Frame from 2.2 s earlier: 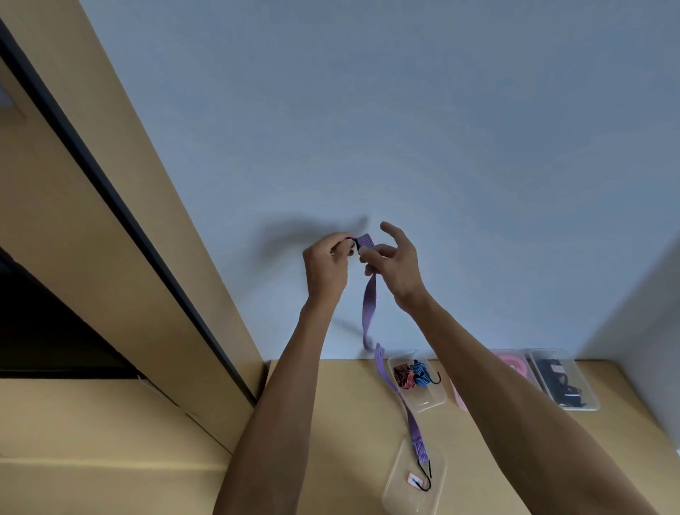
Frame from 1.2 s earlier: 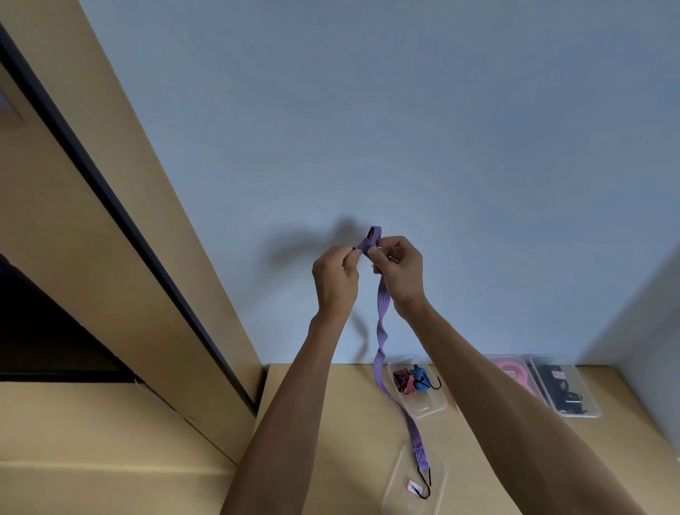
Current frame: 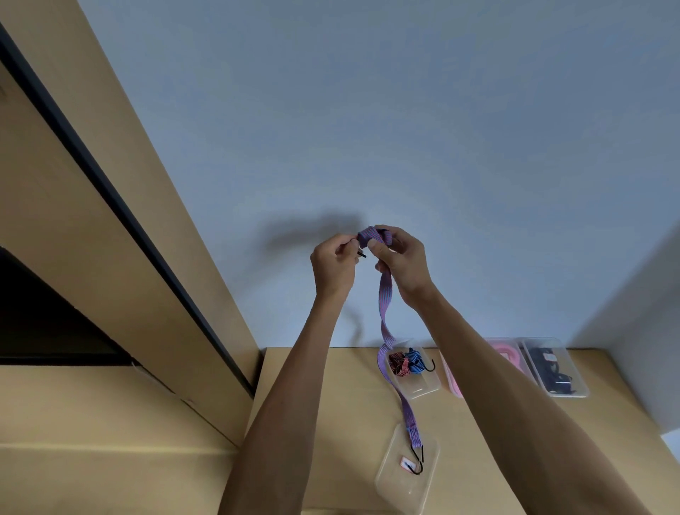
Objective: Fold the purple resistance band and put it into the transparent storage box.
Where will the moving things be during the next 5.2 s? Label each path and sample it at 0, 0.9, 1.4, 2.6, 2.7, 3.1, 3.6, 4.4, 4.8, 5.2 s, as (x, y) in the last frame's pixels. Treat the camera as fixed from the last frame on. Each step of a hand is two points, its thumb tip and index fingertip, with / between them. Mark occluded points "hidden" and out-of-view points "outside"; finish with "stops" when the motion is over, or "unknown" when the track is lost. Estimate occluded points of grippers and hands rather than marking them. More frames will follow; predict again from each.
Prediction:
purple elastic band with black hooks: (384, 285) (394, 280) (383, 279) (385, 308) (387, 311) (387, 303) (391, 301) (382, 293) (363, 272) (365, 252)
left hand: (350, 245)/(359, 246) (353, 235)/(358, 252) (349, 248)/(362, 257) (351, 296)/(364, 271) (353, 293)/(363, 272) (356, 279)/(363, 278) (357, 265)/(364, 271) (364, 259)/(363, 252) (362, 241)/(371, 233) (354, 233)/(368, 240)
right hand: (371, 243)/(372, 234) (378, 237)/(389, 221) (372, 242)/(375, 229) (375, 281)/(377, 270) (376, 278)/(383, 266) (375, 278)/(382, 267) (382, 268)/(387, 251) (374, 258)/(383, 260) (383, 236)/(377, 226) (382, 230)/(385, 208)

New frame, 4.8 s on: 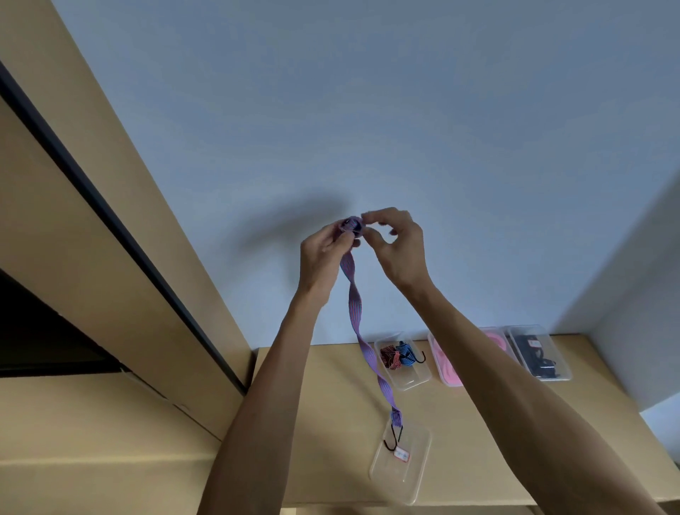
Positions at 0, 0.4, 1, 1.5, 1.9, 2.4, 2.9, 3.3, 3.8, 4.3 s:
purple elastic band with black hooks: (350, 265) (351, 246) (360, 240) (360, 249) (355, 255) (358, 263) (363, 261) (356, 262) stops
left hand: (348, 235)/(356, 228) (340, 228)/(354, 234) (352, 224)/(364, 233) (358, 241)/(360, 231) (350, 239)/(357, 239) (359, 253)/(358, 236) (357, 248)/(364, 247) (354, 259)/(353, 249) (353, 244)/(360, 254) (356, 258)/(352, 256)
right hand: (367, 230)/(362, 220) (366, 224)/(369, 202) (368, 234)/(366, 222) (366, 235)/(362, 236) (370, 243)/(363, 230) (369, 246)/(371, 233) (372, 253)/(371, 240) (367, 245)/(367, 236) (375, 256)/(366, 240) (374, 245)/(366, 246)

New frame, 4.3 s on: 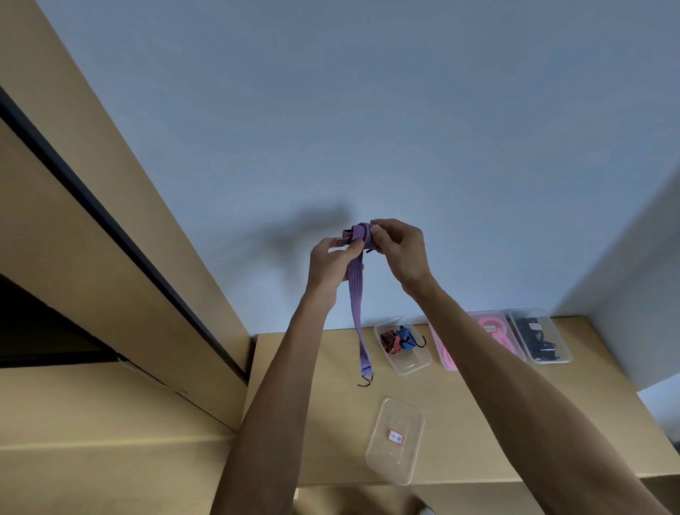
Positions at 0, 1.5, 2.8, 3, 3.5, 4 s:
purple elastic band with black hooks: (358, 246) (355, 263) (344, 266) (354, 288) (371, 273) (374, 247)
left hand: (357, 244)/(353, 242) (358, 265)/(362, 258) (327, 266)/(330, 272) (335, 285)/(345, 287) (349, 268)/(359, 270) (358, 246)/(362, 252)
right hand: (376, 230)/(368, 231) (366, 266)/(364, 257) (354, 302)/(351, 276) (358, 275)/(349, 277) (378, 254)/(372, 259) (383, 256)/(370, 264)

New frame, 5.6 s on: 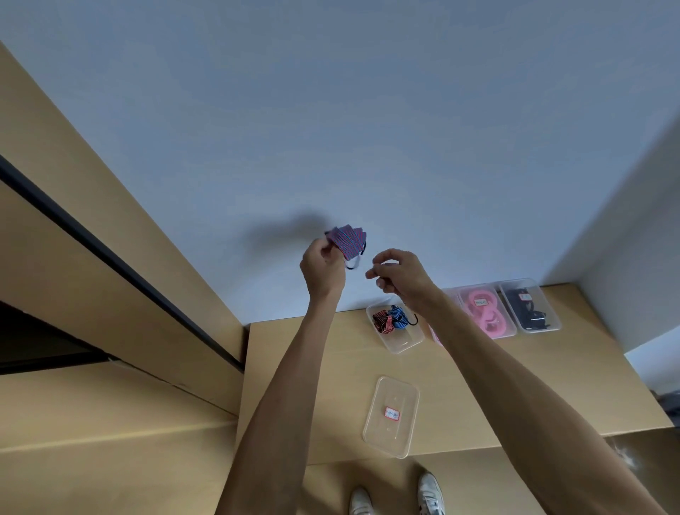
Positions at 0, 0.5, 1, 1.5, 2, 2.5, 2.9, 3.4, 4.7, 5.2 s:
purple elastic band with black hooks: (347, 242) (374, 267) (383, 273) (385, 259) (353, 238) (344, 240) (353, 237) (352, 239) (347, 247) (347, 248)
left hand: (334, 249)/(340, 251) (355, 272)/(366, 270) (356, 276)/(374, 271) (365, 260)/(372, 263) (339, 244)/(344, 249) (327, 249)/(331, 251) (345, 247)/(344, 253) (346, 248)/(343, 257) (349, 252)/(348, 243) (353, 250)/(344, 246)
right hand: (378, 269)/(374, 265) (397, 260)/(382, 241) (378, 276)/(365, 269) (404, 246)/(398, 244) (365, 280)/(363, 274) (378, 267)/(371, 252) (382, 261)/(372, 238) (380, 257)/(366, 246) (364, 258)/(356, 250) (365, 254)/(354, 245)

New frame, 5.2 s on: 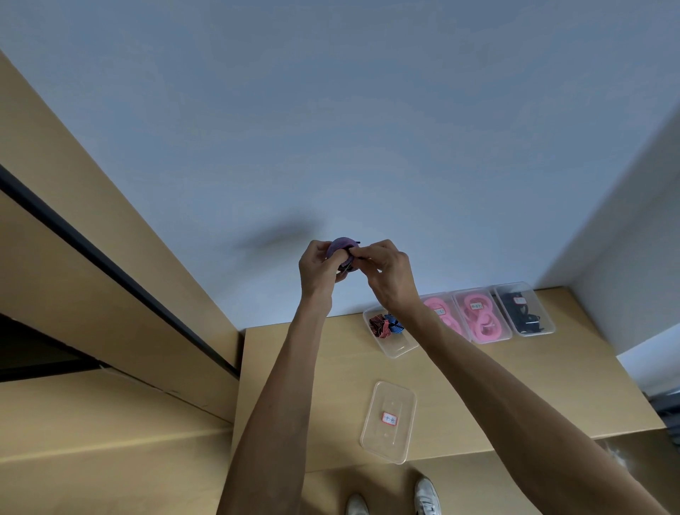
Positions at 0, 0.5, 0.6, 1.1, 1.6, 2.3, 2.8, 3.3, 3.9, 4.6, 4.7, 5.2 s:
purple elastic band with black hooks: (343, 253) (347, 260) (346, 260) (351, 258) (344, 256) (358, 275) (361, 273) (371, 282) (400, 309) (400, 333) (399, 339) (398, 339)
left hand: (349, 255)/(340, 250) (349, 260)/(346, 252) (348, 261)/(345, 252) (349, 248)/(347, 252) (347, 253)/(347, 246) (352, 266)/(360, 262) (347, 274)/(354, 270) (366, 287)/(363, 278) (396, 322)/(396, 312) (393, 343)/(393, 336) (390, 348)/(389, 340) (398, 350)/(396, 341)
right hand: (361, 259)/(350, 250) (357, 260)/(357, 251) (358, 260)/(356, 252) (367, 255)/(359, 254) (358, 256)/(361, 264) (363, 261)/(361, 263) (358, 280)/(360, 261) (370, 277)/(379, 265) (406, 314)/(404, 304) (405, 338)/(402, 330) (408, 338)/(403, 336) (408, 339)/(405, 340)

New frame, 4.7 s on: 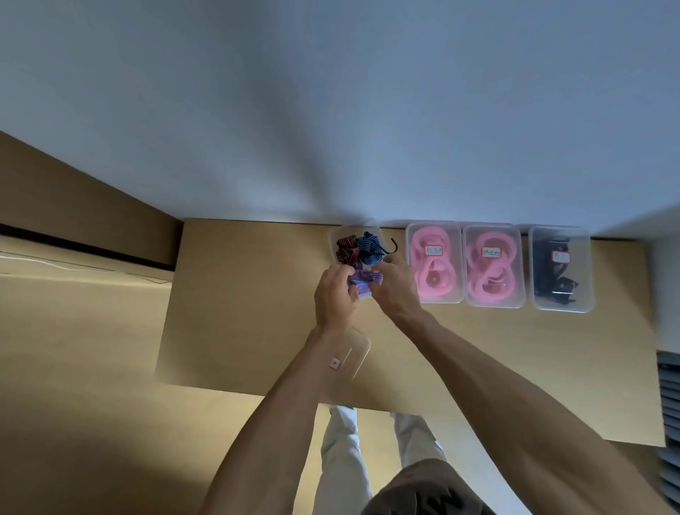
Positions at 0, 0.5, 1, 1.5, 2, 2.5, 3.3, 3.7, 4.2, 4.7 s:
clear plastic lid with label: (342, 363) (342, 363) (342, 363) (342, 363) (342, 363) (338, 361) (357, 274) (364, 268) (358, 261) (359, 268)
left hand: (349, 290)/(351, 279) (360, 292)/(360, 281) (351, 285)/(355, 276) (347, 287)/(354, 273) (326, 296)/(327, 286) (316, 336)/(319, 334) (323, 271)/(330, 268) (332, 262)/(329, 247) (327, 253)/(326, 246) (331, 258)/(333, 256)
right hand: (376, 282)/(373, 277) (378, 281)/(374, 280) (393, 285)/(383, 273) (374, 281)/(375, 280) (383, 298)/(374, 287) (369, 349)/(373, 344) (387, 267)/(378, 258) (393, 255)/(382, 240) (387, 251)/(381, 247) (383, 259)/(383, 252)

